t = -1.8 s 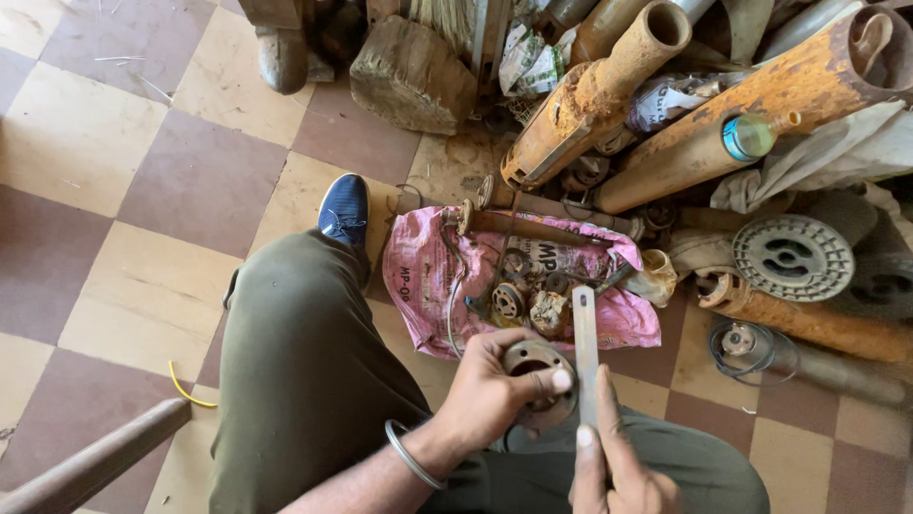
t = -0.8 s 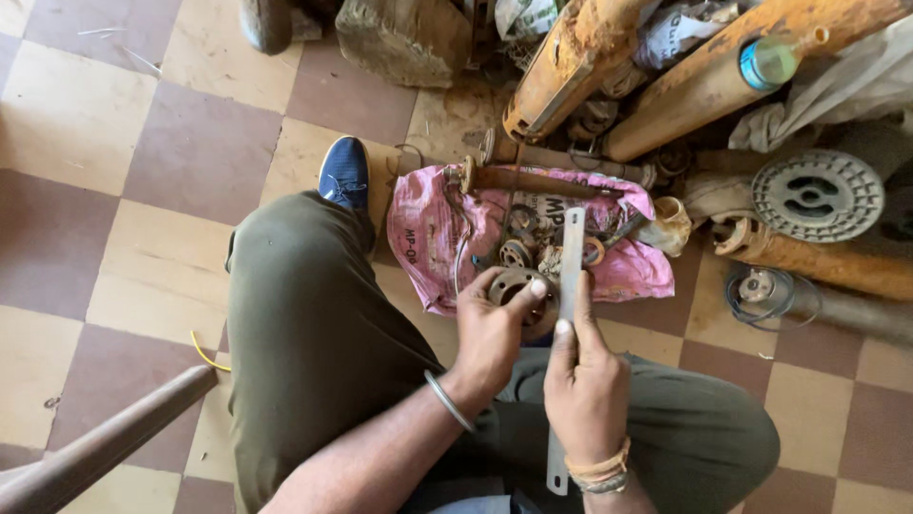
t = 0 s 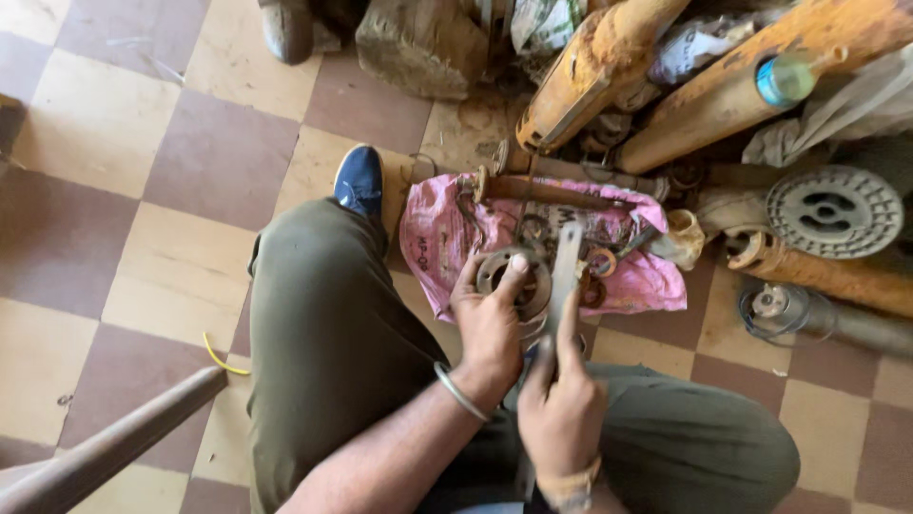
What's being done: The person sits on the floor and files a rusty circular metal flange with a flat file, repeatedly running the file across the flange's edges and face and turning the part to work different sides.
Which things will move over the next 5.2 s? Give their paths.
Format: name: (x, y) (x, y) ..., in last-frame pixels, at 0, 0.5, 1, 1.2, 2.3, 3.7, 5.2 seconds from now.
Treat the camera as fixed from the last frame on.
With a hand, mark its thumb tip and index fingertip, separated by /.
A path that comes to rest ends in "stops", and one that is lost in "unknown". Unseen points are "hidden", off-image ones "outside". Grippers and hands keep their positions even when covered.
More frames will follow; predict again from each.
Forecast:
flat steel file blade: (546, 357) (527, 367) (546, 413) (592, 411) (574, 354) (613, 325) (587, 292)
rusty grey-brown metal flange: (514, 287) (491, 267) (492, 248) (502, 262) (552, 257) (562, 310) (555, 301)
left hand: (519, 261)/(511, 259) (494, 237)/(489, 241) (478, 220)/(473, 225) (489, 233)/(498, 232) (460, 232)/(550, 208) (501, 242)/(598, 254) (498, 244)/(589, 259)
right hand: (545, 340)/(574, 288) (529, 349)/(550, 296) (548, 429)/(557, 372) (580, 426)/(612, 361) (600, 363)/(583, 360) (605, 361)/(630, 318) (566, 322)/(580, 278)

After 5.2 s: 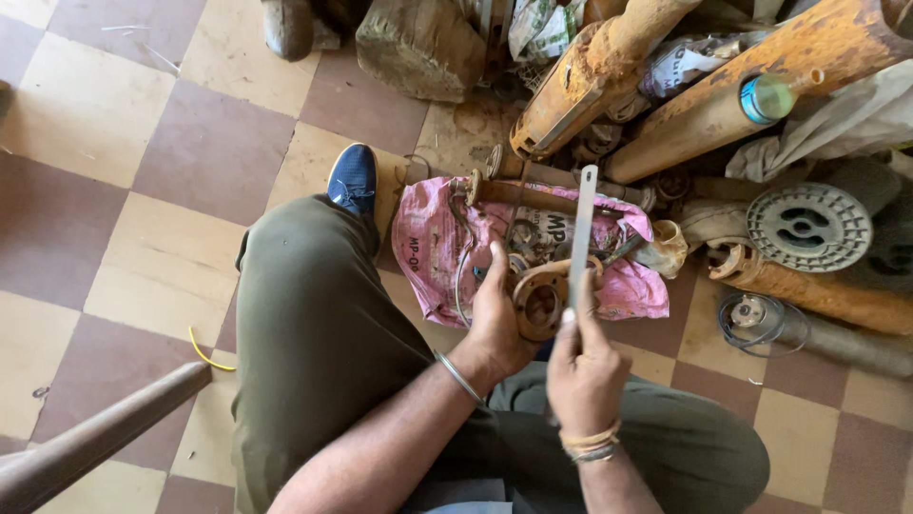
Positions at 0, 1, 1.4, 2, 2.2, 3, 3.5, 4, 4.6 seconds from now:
flat steel file blade: (573, 297) (581, 319) (575, 308) (543, 300) (558, 276) (567, 291) (528, 316) (523, 323) (560, 338)
rusty grey-brown metal flange: (542, 306) (539, 304) (544, 310) (530, 290) (539, 299) (539, 301) (532, 306) (537, 298) (523, 280)
left hand: (488, 248)/(577, 265) (507, 251)/(558, 247) (506, 244)/(585, 257) (495, 238)/(573, 252) (500, 238)/(578, 255) (480, 239)/(570, 259) (473, 237)/(577, 262) (472, 234)/(587, 261) (453, 233)/(543, 221)
right hand: (553, 326)/(567, 283) (578, 342)/(597, 293) (569, 342)/(595, 292) (547, 332)/(559, 292) (549, 306)/(562, 266) (551, 317)/(562, 286) (543, 333)/(551, 296) (551, 351)/(561, 320) (586, 371)/(590, 346)

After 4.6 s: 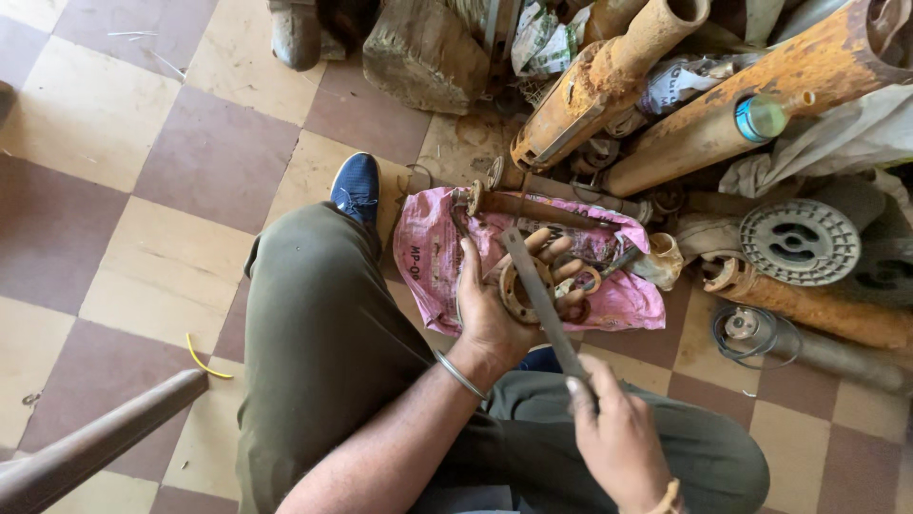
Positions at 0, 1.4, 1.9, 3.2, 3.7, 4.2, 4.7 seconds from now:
flat steel file blade: (562, 347) (555, 359) (562, 353) (568, 338) (560, 360) (583, 371) (660, 365)
rusty grey-brown metal flange: (526, 290) (554, 305) (551, 305) (565, 318) (554, 323) (550, 334) (558, 337)
left hand: (458, 243)/(547, 232) (455, 248)/(535, 250) (459, 248)/(536, 247) (464, 254)/(546, 258) (462, 250)/(542, 250) (475, 250)/(562, 250) (473, 243)/(574, 253)
right hand: (588, 380)/(592, 355) (600, 398)/(591, 402) (585, 393)/(582, 395) (596, 379)/(593, 389) (584, 403)/(575, 406) (599, 416)/(587, 424) (608, 414)/(590, 419)

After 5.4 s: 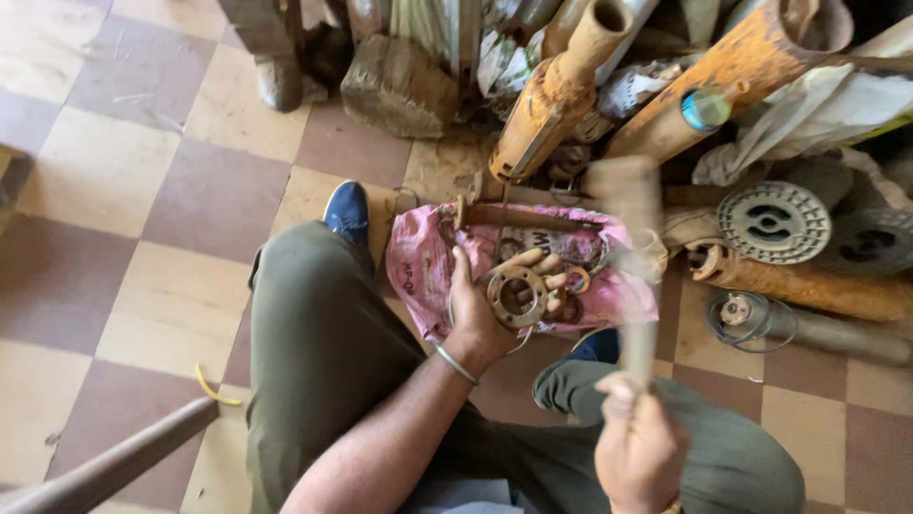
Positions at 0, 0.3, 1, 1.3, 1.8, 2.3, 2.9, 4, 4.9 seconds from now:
flat steel file blade: (638, 343) (636, 335) (751, 228) outside (776, 236) (834, 256) (849, 260) (725, 223) (599, 309)
rusty grey-brown metal flange: (516, 296) (514, 295) (512, 298) (507, 319) (502, 343) (501, 324) (499, 302) (499, 302) hidden
rusty orange metal flange: (566, 308) (566, 308) (566, 308) (566, 308) (566, 308) (566, 308) (573, 314) (543, 308) (521, 287)
left hand: (450, 246)/(542, 248) (452, 246)/(541, 249) (471, 260)/(516, 272) (486, 326)/(456, 324) (494, 333)/(468, 333) (505, 331)/(495, 321) (582, 344)/(583, 330) (535, 285)/(541, 288) (490, 249)/(540, 246)
right hand: (597, 381)/(591, 382) (608, 365)/(602, 372) (719, 309)/(690, 320) (890, 260)/(820, 286) (766, 261)/(738, 275) (820, 275)/(782, 288) (833, 277)/(798, 307) (722, 262)/(701, 265) (585, 339)/(578, 333)

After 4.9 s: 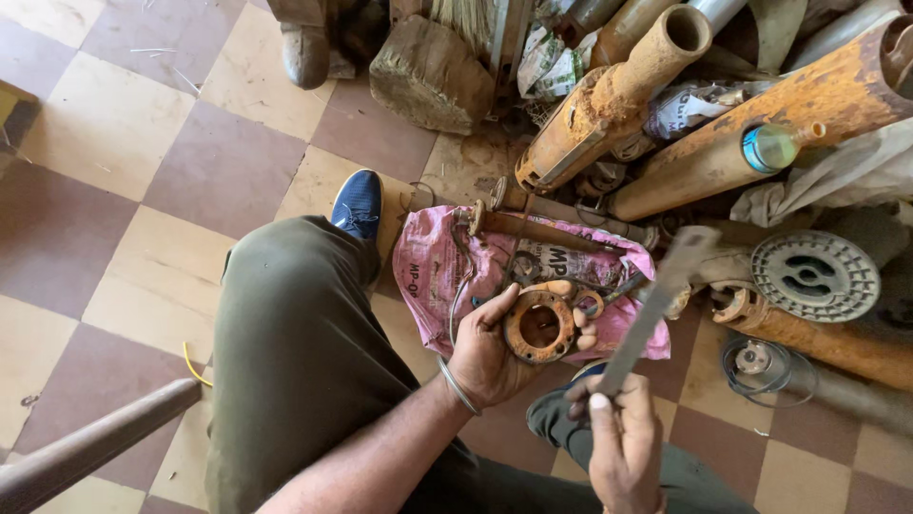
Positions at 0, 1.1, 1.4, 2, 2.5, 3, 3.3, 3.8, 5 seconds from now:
flat steel file blade: (623, 364) (554, 323) (532, 317) (528, 325) (516, 325) (550, 321) (549, 320) (557, 310) (612, 328)
rusty orange metal flange: (539, 326) (533, 323) (529, 320) (522, 322) (515, 326) (523, 331) (524, 330) (528, 325) (537, 310)
left hand: (510, 279)/(568, 286) (511, 282)/(561, 291) (505, 279)/(553, 288) (501, 279)/(548, 297) (488, 276)/(544, 303) (486, 277)/(547, 305) (488, 277)/(553, 304) (496, 272)/(556, 300) (507, 277)/(531, 280)
right hand: (602, 395)/(596, 386) (542, 351)/(565, 313) (531, 340)/(547, 307) (527, 346)/(539, 316) (525, 349)/(538, 316) (532, 348)/(547, 316) (533, 347)/(548, 318) (537, 346)/(552, 319) (593, 355)/(615, 329)

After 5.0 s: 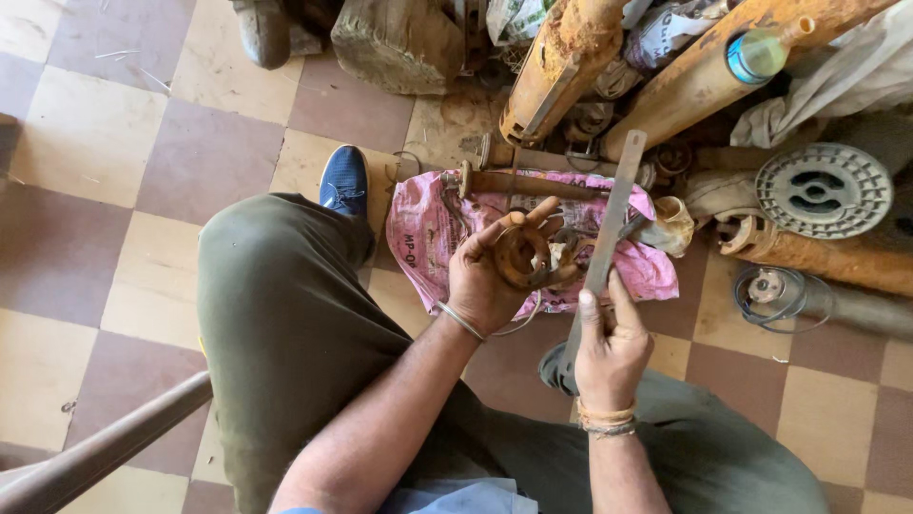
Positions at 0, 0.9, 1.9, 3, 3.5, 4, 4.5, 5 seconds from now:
flat steel file blade: (599, 264) (547, 264) (545, 258) (526, 267) (511, 276) (554, 264) (556, 274) (577, 262)
rusty orange metal flange: (522, 257) (520, 261) (521, 263) (521, 272) (515, 270) (527, 277) (517, 266) (515, 257)
left hand: (488, 228)/(512, 227) (497, 228)/(551, 218) (495, 227)/(547, 221) (496, 239)/(549, 243) (488, 232)/(544, 243) (495, 233)/(547, 248) (481, 226)/(538, 235) (480, 218)/(523, 219)
right hand: (582, 294)/(603, 265) (542, 296)/(559, 256) (533, 284)/(549, 257) (528, 289)/(539, 260) (531, 283)/(542, 258) (534, 290)/(545, 267) (545, 291)/(561, 264) (565, 297)/(590, 264)

